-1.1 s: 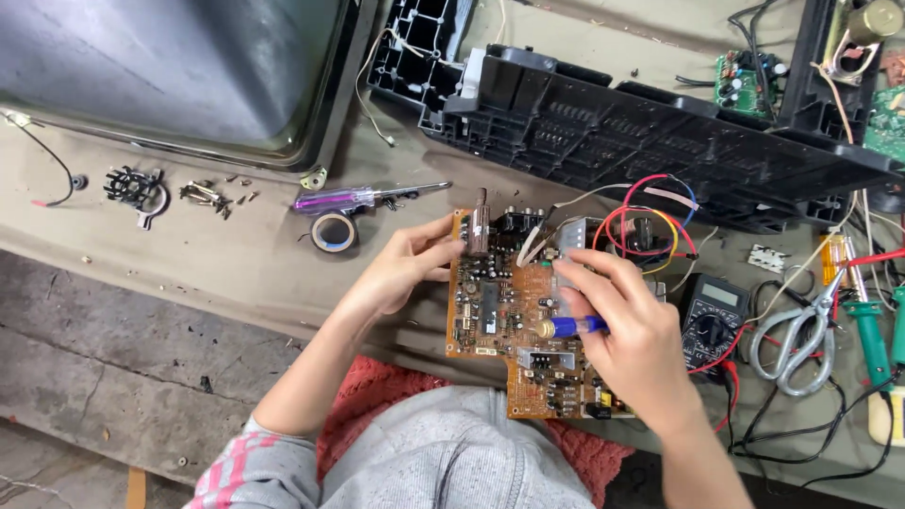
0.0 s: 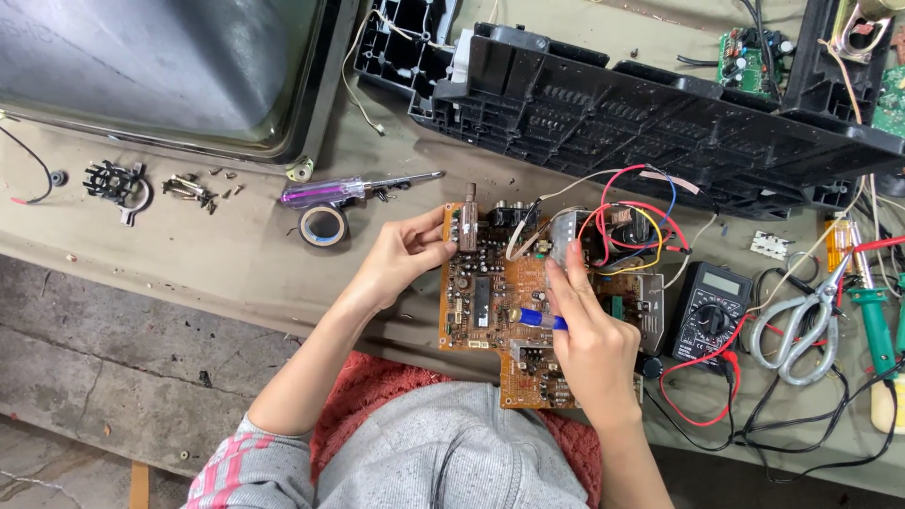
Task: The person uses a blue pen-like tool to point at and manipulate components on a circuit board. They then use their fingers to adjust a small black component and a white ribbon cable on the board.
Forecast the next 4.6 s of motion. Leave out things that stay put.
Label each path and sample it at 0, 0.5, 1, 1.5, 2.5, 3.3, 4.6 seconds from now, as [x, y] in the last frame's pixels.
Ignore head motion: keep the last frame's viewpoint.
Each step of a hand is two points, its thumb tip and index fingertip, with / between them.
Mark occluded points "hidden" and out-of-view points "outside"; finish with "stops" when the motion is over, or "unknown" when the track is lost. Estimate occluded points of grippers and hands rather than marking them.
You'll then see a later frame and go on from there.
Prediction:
brown circuit board with wires: [529, 301] [530, 302] [540, 336] [598, 409] [586, 430] [491, 447] [489, 418]
blue screwdriver with gold cap: [544, 320] [546, 322] [621, 336] [691, 349] outside [572, 481] [500, 488]
left hand: [464, 247]/[460, 201] [462, 250]/[459, 200] [448, 264]/[466, 235] [515, 464]/[522, 395] [512, 340]/[556, 332] outside/[428, 476] outside/[413, 486]
right hand: [556, 297]/[550, 267] [554, 296]/[548, 265] [611, 334]/[613, 276] [598, 338]/[597, 275] outside/[812, 364] [500, 490]/[475, 468] outside/[502, 487]

